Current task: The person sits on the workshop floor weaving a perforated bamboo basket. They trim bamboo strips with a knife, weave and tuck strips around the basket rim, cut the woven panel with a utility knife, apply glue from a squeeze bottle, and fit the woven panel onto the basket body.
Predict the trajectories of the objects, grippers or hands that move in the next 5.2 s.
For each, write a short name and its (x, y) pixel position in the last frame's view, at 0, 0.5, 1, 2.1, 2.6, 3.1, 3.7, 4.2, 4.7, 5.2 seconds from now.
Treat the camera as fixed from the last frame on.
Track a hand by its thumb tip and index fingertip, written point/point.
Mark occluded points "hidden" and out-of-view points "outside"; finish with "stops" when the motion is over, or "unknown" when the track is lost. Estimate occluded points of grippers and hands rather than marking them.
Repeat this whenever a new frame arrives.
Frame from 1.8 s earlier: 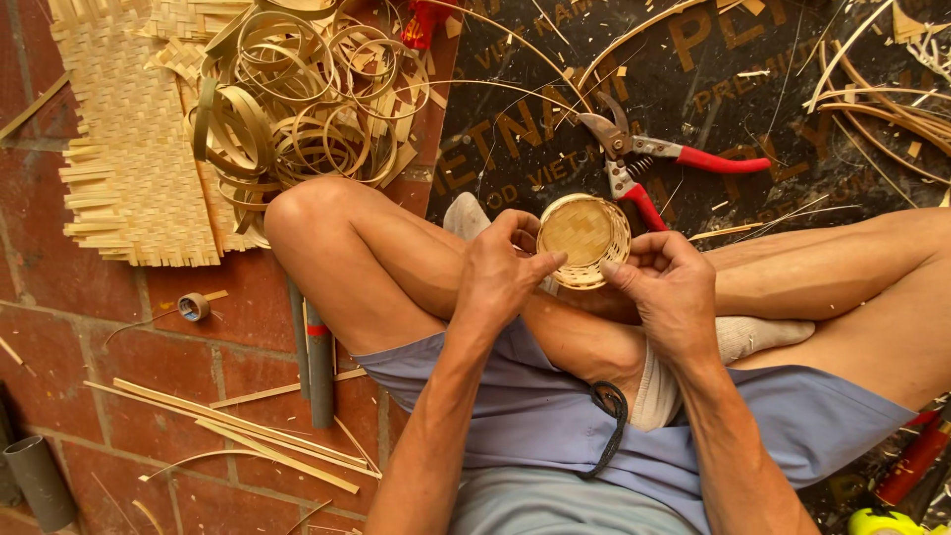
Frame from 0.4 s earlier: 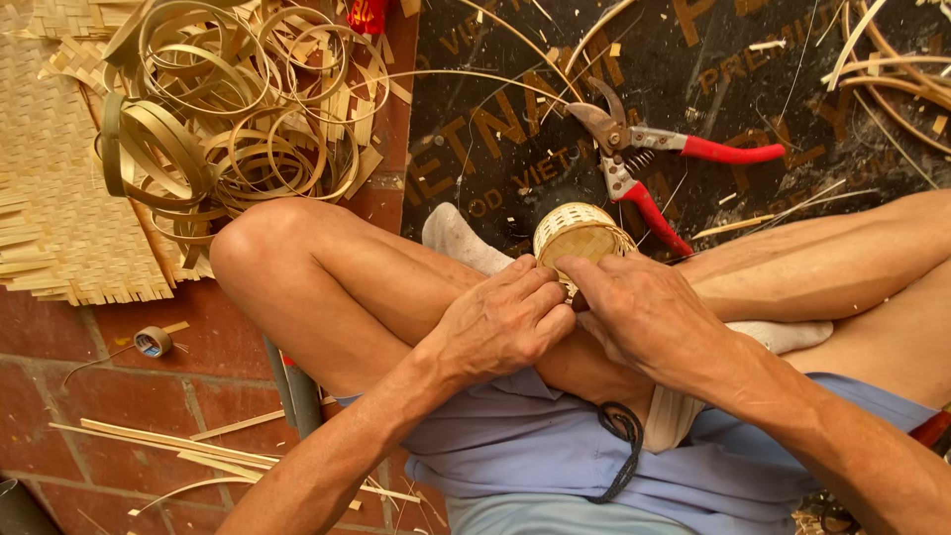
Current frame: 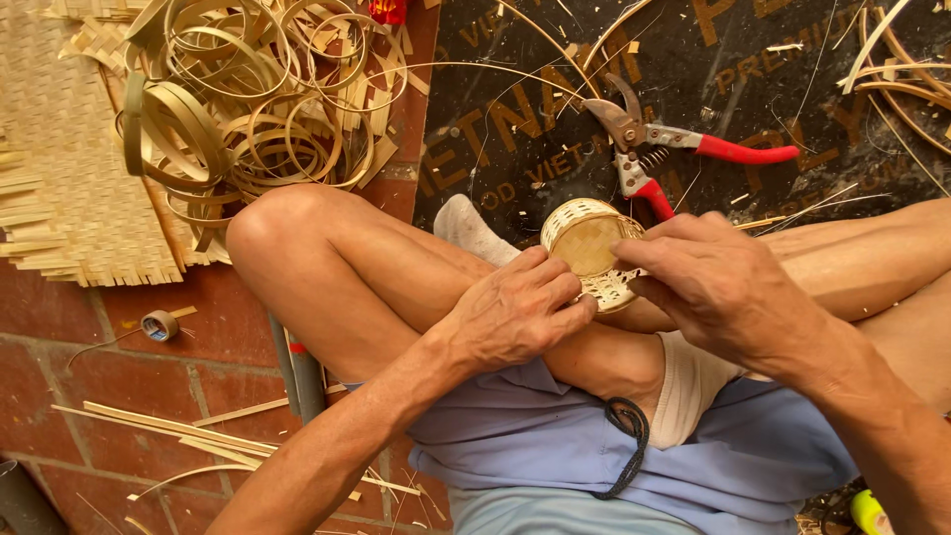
small perforated bamboo basket: (591, 253) (600, 284) (594, 287) (599, 235) (592, 235) (588, 240) (626, 296) (612, 359) (600, 374) (596, 377)
left hand: (573, 320)/(589, 301) (556, 311)/(591, 304) (553, 324)/(591, 316) (561, 206)/(572, 191) (577, 308)/(587, 278) (567, 317)/(576, 291) (606, 368)/(636, 339) (592, 457)/(612, 418) (575, 474)/(600, 440) (556, 487)/(581, 456)
right hand: (635, 289)/(618, 247) (574, 222)/(584, 213) (589, 244)/(590, 223) (608, 223)/(615, 178) (625, 301)/(614, 273) (625, 307)/(613, 288) (644, 245)/(649, 238) (720, 305)/(712, 264) (647, 438)/(632, 415) (651, 476)/(626, 436)

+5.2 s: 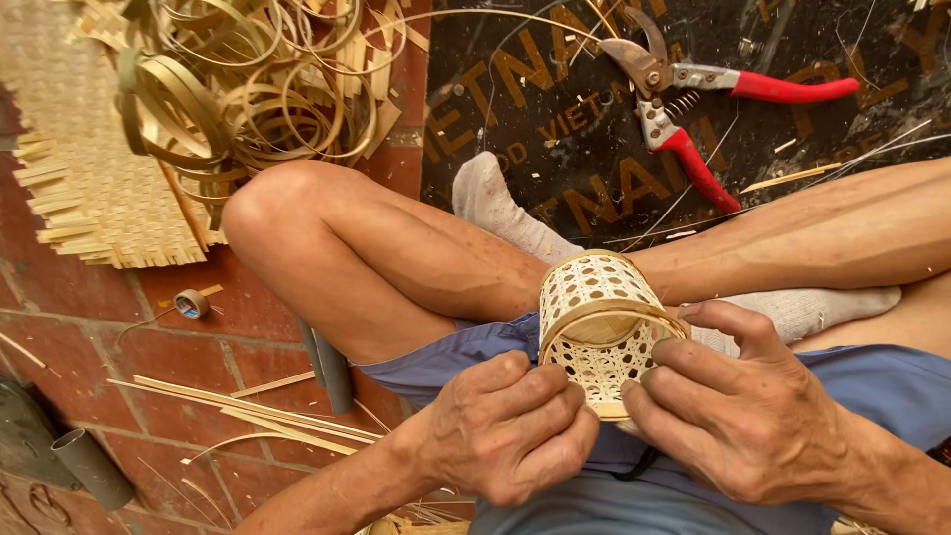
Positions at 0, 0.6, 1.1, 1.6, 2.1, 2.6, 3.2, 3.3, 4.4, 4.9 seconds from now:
left hand: (563, 440)/(586, 410) (555, 434)/(562, 406) (556, 423)/(581, 400) (550, 433)/(566, 407) (552, 415)/(572, 382) (554, 417)/(583, 375) (558, 430)/(575, 398) (558, 426)/(575, 395) (540, 395)/(559, 369) (596, 412)/(598, 388)
right hand: (665, 430)/(638, 390) (647, 421)/(625, 400) (641, 438)/(624, 385) (650, 443)/(616, 395) (657, 419)/(626, 363) (667, 413)/(637, 357) (667, 423)/(635, 371) (661, 424)/(632, 374) (647, 445)/(618, 401) (692, 348)/(711, 271)

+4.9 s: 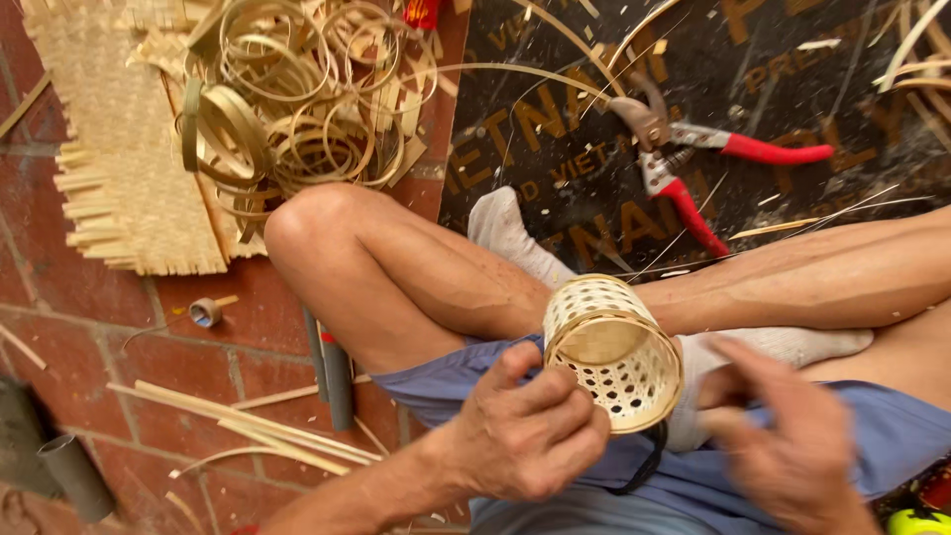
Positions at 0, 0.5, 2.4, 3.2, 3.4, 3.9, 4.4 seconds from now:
small perforated bamboo basket: (612, 352) (587, 339) (619, 183) (612, 200) stops
long thin bamboo strip: hidden hidden hidden outside outside outside (896, 172)
left hand: (596, 437)/(599, 413) (551, 310)/(543, 283) (561, 169)/(555, 143) (557, 303)/(575, 263) (609, 412)/(644, 405) (882, 434)/(929, 436) (852, 443)/(905, 455)
right hand: (684, 381)/(702, 312) (633, 310)/(632, 274) unknown

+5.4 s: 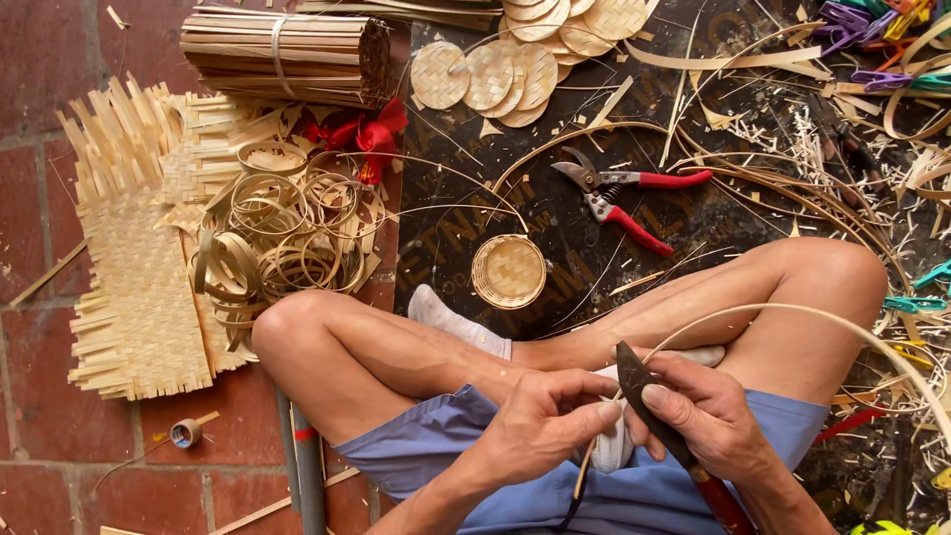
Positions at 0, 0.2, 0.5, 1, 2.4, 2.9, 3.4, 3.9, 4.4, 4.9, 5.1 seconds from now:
long thin bamboo strip: (773, 308) (670, 325) (722, 298) (532, 456) hidden (411, 358) (612, 315) (604, 347) (424, 401) (743, 346) (719, 324)
red-handled knife with a dark blade: (679, 441) (679, 448) (709, 428) (844, 325) (669, 318) (559, 424) (630, 415) (705, 397) hidden hidden hidden
left hand: (611, 409)/(630, 400) (602, 400)/(621, 404) (584, 440)/(599, 448) (472, 508)/(485, 506) unknown
right hand: (655, 392)/(623, 364) (646, 404)/(615, 372) (681, 379)/(653, 358) (818, 253)/(804, 204) (652, 254)/(639, 220) (560, 396)/(526, 350) (609, 362)/(589, 323) (700, 331)/(688, 291) (840, 396)/(863, 382) (718, 233)/(697, 216) (602, 247)/(588, 231)

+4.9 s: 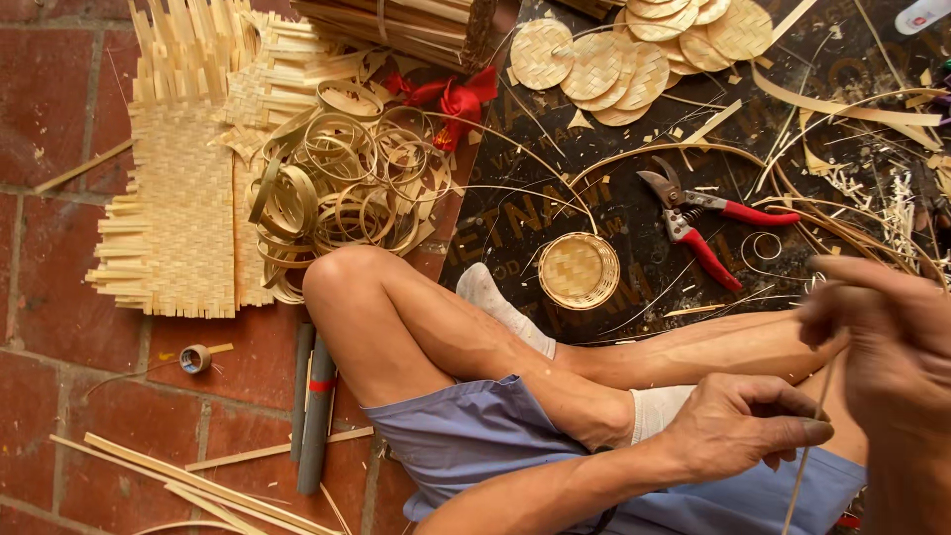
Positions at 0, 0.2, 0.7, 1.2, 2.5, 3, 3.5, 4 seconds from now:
small perforated bamboo basket: (578, 270) (578, 270) (583, 279) (607, 311) (617, 324) (618, 336) (619, 328) (616, 337)
long thin bamboo strip: (814, 416) (802, 390) (760, 400) (753, 426) (740, 430) (710, 445) (691, 404) (685, 421)
left hand: (809, 431)/(812, 432) (697, 383)/(702, 373) (566, 249)/(566, 241) (575, 304)/(580, 287) (593, 319)/(603, 307) (605, 372)/(605, 330) (591, 319)/(600, 302) (590, 321)/(602, 311)
right hand: (828, 299)/(806, 276) (686, 282)/(674, 263) (619, 255)/(612, 243) (622, 287)/(613, 271) (656, 322)/(655, 306) (651, 369)/(648, 346) (641, 319)/(633, 313) (632, 317)/(622, 311)

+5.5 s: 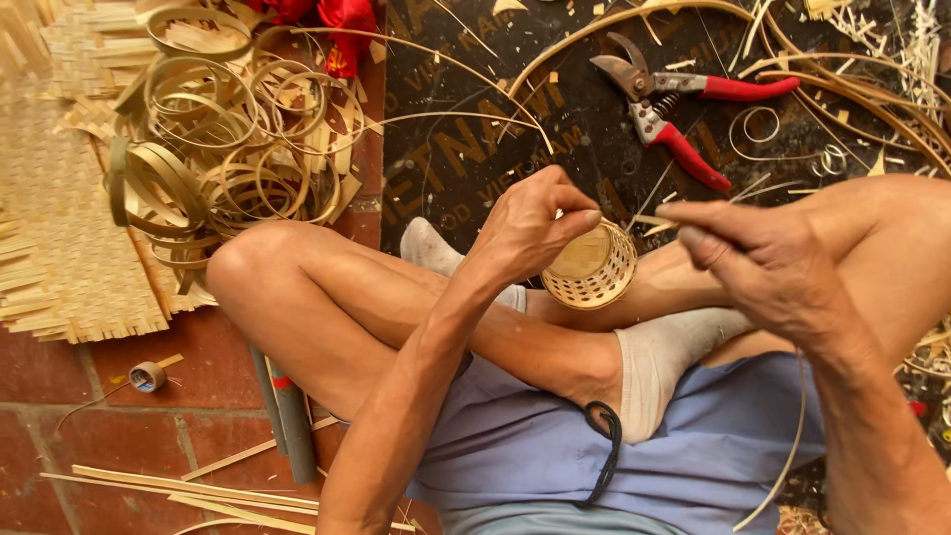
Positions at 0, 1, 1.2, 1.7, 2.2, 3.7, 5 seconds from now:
small perforated bamboo basket: (588, 265) (569, 263) (558, 260) (555, 261) (559, 263) (559, 264) (577, 262)
long thin bamboo strip: (801, 379) (756, 428) (742, 423) (737, 383) (766, 433) (755, 430) hidden
left hand: (590, 217)/(588, 209) (554, 225)/(554, 217) (532, 231)/(537, 220) (523, 232)/(534, 222) (538, 224)/(534, 227) (531, 231)/(532, 232) (541, 249)/(539, 251)
right hand: (684, 235)/(668, 210) (609, 235)/(601, 222) (586, 228)/(579, 217) (586, 224)/(576, 214) (575, 223)/(572, 215) (560, 227)/(559, 224) (561, 224)/(561, 217)

